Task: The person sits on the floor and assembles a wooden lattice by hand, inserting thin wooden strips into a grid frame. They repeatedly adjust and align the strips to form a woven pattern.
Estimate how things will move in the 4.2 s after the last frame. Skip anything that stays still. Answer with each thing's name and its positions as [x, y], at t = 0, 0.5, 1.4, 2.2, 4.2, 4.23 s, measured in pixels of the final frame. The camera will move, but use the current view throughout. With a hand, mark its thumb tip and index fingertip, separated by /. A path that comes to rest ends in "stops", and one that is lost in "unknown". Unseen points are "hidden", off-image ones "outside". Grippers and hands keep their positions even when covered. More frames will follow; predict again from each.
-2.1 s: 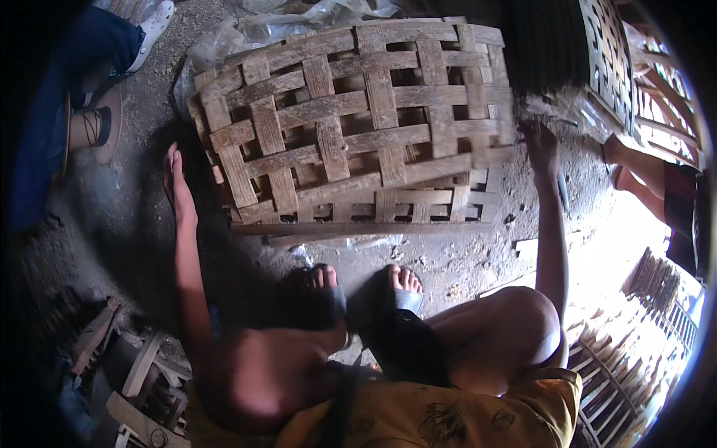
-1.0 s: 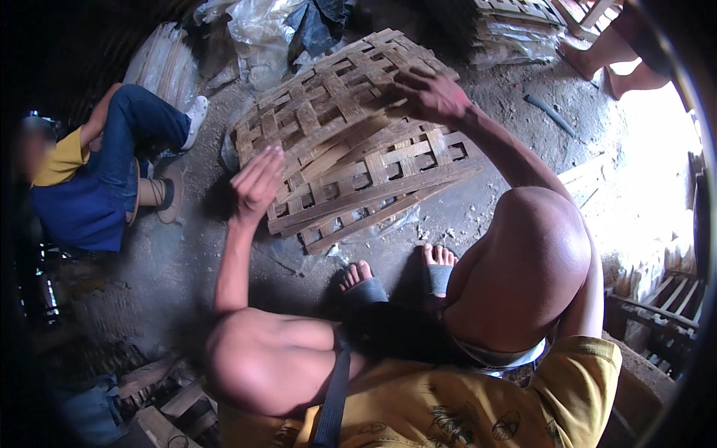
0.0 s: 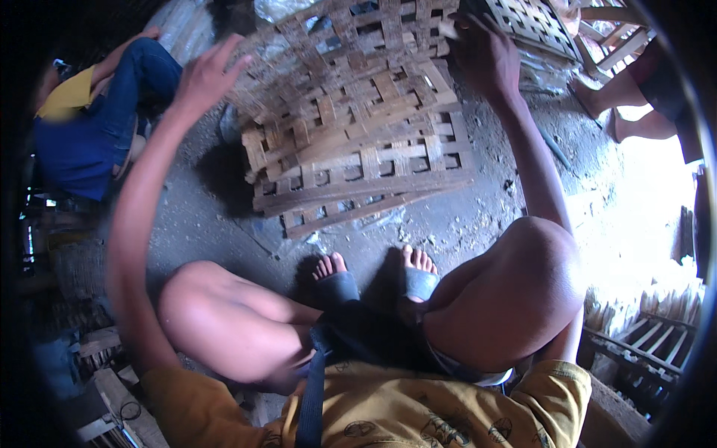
weathered woven bamboo panel: [342, 47] [318, 67] [314, 92] [346, 112] [334, 121] [323, 122]
short thin wooden strip: [448, 30] [470, 100] [464, 121] [399, 112] [357, 148] [347, 147]
left hand: [246, 57]/[238, 35] [237, 50]/[227, 36] [242, 108]/[240, 117] [289, 139]/[278, 133] [318, 217]/[330, 226] [314, 219]/[327, 227]
right hand: [446, 35]/[448, 17] [466, 104]/[472, 93] [457, 126]/[463, 119] [402, 124]/[401, 112] [366, 161]/[361, 149] [361, 161]/[357, 151]

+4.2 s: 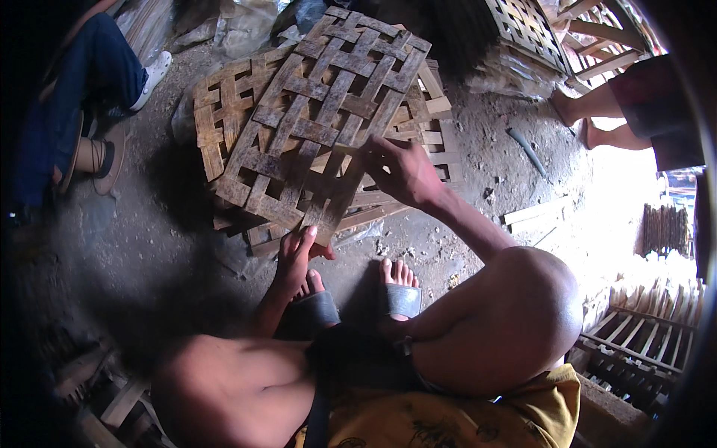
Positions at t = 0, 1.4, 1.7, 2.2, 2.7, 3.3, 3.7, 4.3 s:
weathered woven bamboo panel: [325, 118] outside [585, 106] [559, 286] [547, 272] stops
woven bamboo panel: [241, 106] [241, 106] [241, 106] [241, 106] [241, 106] [305, 129] [319, 68] [341, 132]
short thin wooden strip: [356, 150] [502, 194] [468, 311] [464, 347] [491, 291] [426, 259] [453, 259] [478, 239]
left hand: [315, 225]/[328, 232] outside [575, 111]/[585, 94] [501, 293]/[514, 294] [434, 219]/[457, 190] [319, 184]/[315, 163] [311, 106]/[288, 89] [312, 67]/[316, 83]
right hand: [373, 166]/[368, 155] [478, 208]/[494, 199] [453, 317]/[465, 311] [452, 347]/[464, 343] [478, 289]/[479, 287] [424, 265]/[424, 259] [445, 262]/[446, 261] [471, 247]/[465, 243]

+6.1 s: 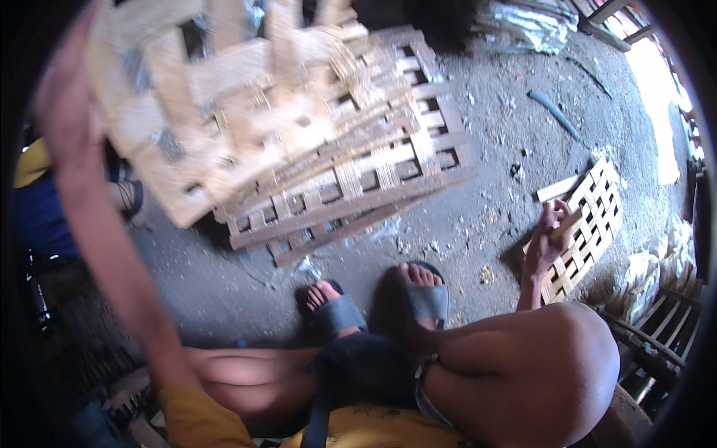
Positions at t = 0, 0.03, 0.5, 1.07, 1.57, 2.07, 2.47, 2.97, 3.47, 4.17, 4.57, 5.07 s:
woven bamboo panel: hidden hidden [506, 181] [667, 257] [589, 227] [589, 232] [589, 232] [589, 232] hidden hidden hidden hidden
woven bamboo panel: [308, 123] [308, 123] [308, 123] [308, 123] [322, 85] [260, 70] [442, 145] [638, 253] [582, 228] stops
woven bamboo panel: hidden hidden hidden hidden hidden hidden [322, 112] [322, 112] [322, 112] [301, 119] [298, 127] [396, 214]
short thin wooden strip: [569, 222] [563, 217] [572, 250] [562, 226] [554, 211] [531, 169] [528, 208] [639, 270] [543, 203] [557, 205] [523, 190] [488, 210]
right hand: [536, 221]/[541, 210] [534, 216]/[537, 203] [546, 243]/[538, 238] [642, 283]/[645, 280] [554, 218]/[563, 225] [513, 168]/[525, 145] [508, 217]/[504, 206] [633, 281]/[638, 270] [550, 215]/[555, 214] [548, 199]/[559, 207] [520, 195]/[530, 192] [483, 210]/[497, 192]

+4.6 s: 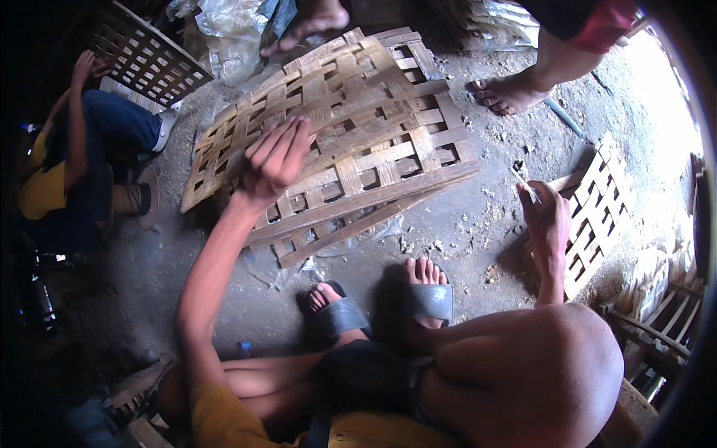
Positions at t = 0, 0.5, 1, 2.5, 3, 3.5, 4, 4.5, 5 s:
woven bamboo panel: [297, 121] [385, 183] [472, 146] [587, 224] [587, 224] hidden hidden hidden hidden
woven bamboo panel: hidden [312, 109] [312, 109] [309, 65] [417, 131] [597, 227] [592, 224] stops
woven bamboo panel: hidden hidden hidden [328, 122] [328, 122] [328, 122] [320, 118] [222, 77] [453, 147]
short thin wooden strip: [523, 183] [489, 202] [523, 213] [470, 180] [502, 184] [634, 264] [596, 231] [455, 162] [544, 195]
left hand: [309, 139]/[308, 122] [341, 158]/[325, 139] [427, 30]/[421, 46] [276, 92]/[299, 29] outside/[388, 6] [383, 168]/[393, 122] [375, 136]/[392, 119] unknown
right hand: [521, 187]/[531, 185] [483, 202]/[497, 185] [516, 215]/[505, 202] [448, 190]/[460, 162] [473, 189]/[466, 180] [621, 253]/[614, 249] [595, 223]/[602, 223] [429, 164]/[443, 137] [515, 190]/[504, 197]

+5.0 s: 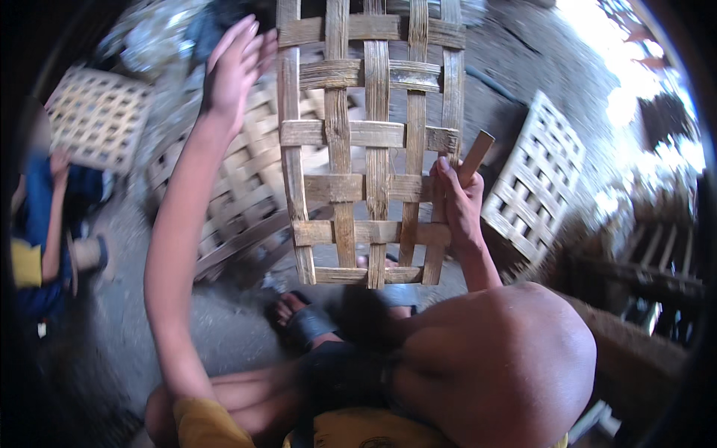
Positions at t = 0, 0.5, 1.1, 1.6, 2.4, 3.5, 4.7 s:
woven bamboo panel: [370, 134] [534, 171] [538, 156] stops
framed bamboo lattice: [241, 179] [241, 179] [248, 146] [228, 141] [255, 222] [198, 198] hidden
short thin wooden strip: [474, 158] [567, 201] [507, 159] [409, 115] [402, 158] hidden hidden
left hand: [249, 35]/[249, 26] [323, 210]/[330, 154] [319, 214]/[321, 188] [324, 252]/[325, 221] [186, 223]/[156, 229] [181, 256]/[178, 267] unknown
right hand: [443, 160]/[434, 170] [570, 190]/[567, 195] [500, 155]/[508, 151] [396, 125]/[406, 124] [398, 166]/[399, 181] [392, 172]/[394, 179] unknown

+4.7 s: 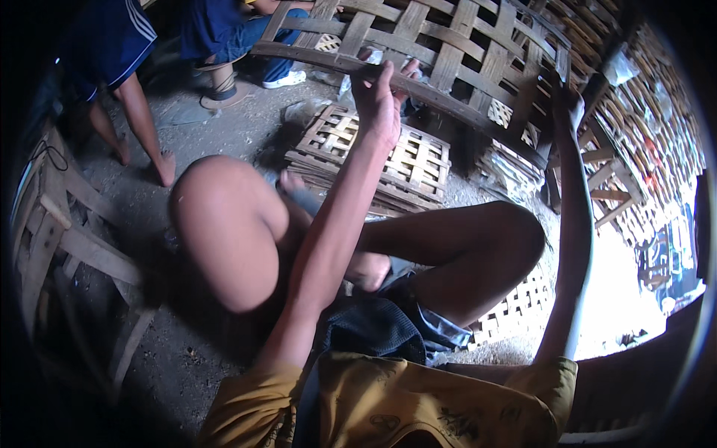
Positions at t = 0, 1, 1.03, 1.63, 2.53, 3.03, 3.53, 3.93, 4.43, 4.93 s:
framed bamboo lattice: [431, 45] [346, 157] [357, 161] [370, 175] [369, 177] [374, 162] [377, 163] [372, 161] [373, 160] [370, 165]
short thin wooden strip: hidden hidden hidden [341, 153] [344, 171] [345, 156] [348, 161] [341, 161] [344, 154] [343, 170]
left hand: [390, 63]/[371, 54] [302, 132]/[309, 138] [310, 132]/[319, 140] [330, 120]/[343, 137] [329, 125]/[344, 139] [331, 123]/[343, 138] [335, 126]/[342, 133] [329, 126]/[336, 132] [332, 122]/[345, 134] [332, 121]/[343, 133]
right hand: [550, 74]/[553, 94] [372, 155]/[378, 154] [372, 158]/[377, 154] [350, 163]/[347, 148] [350, 183]/[345, 169] [360, 165]/[357, 155] [360, 174]/[353, 160] [353, 173]/[346, 160] [355, 168]/[346, 152] [360, 184]/[348, 168]

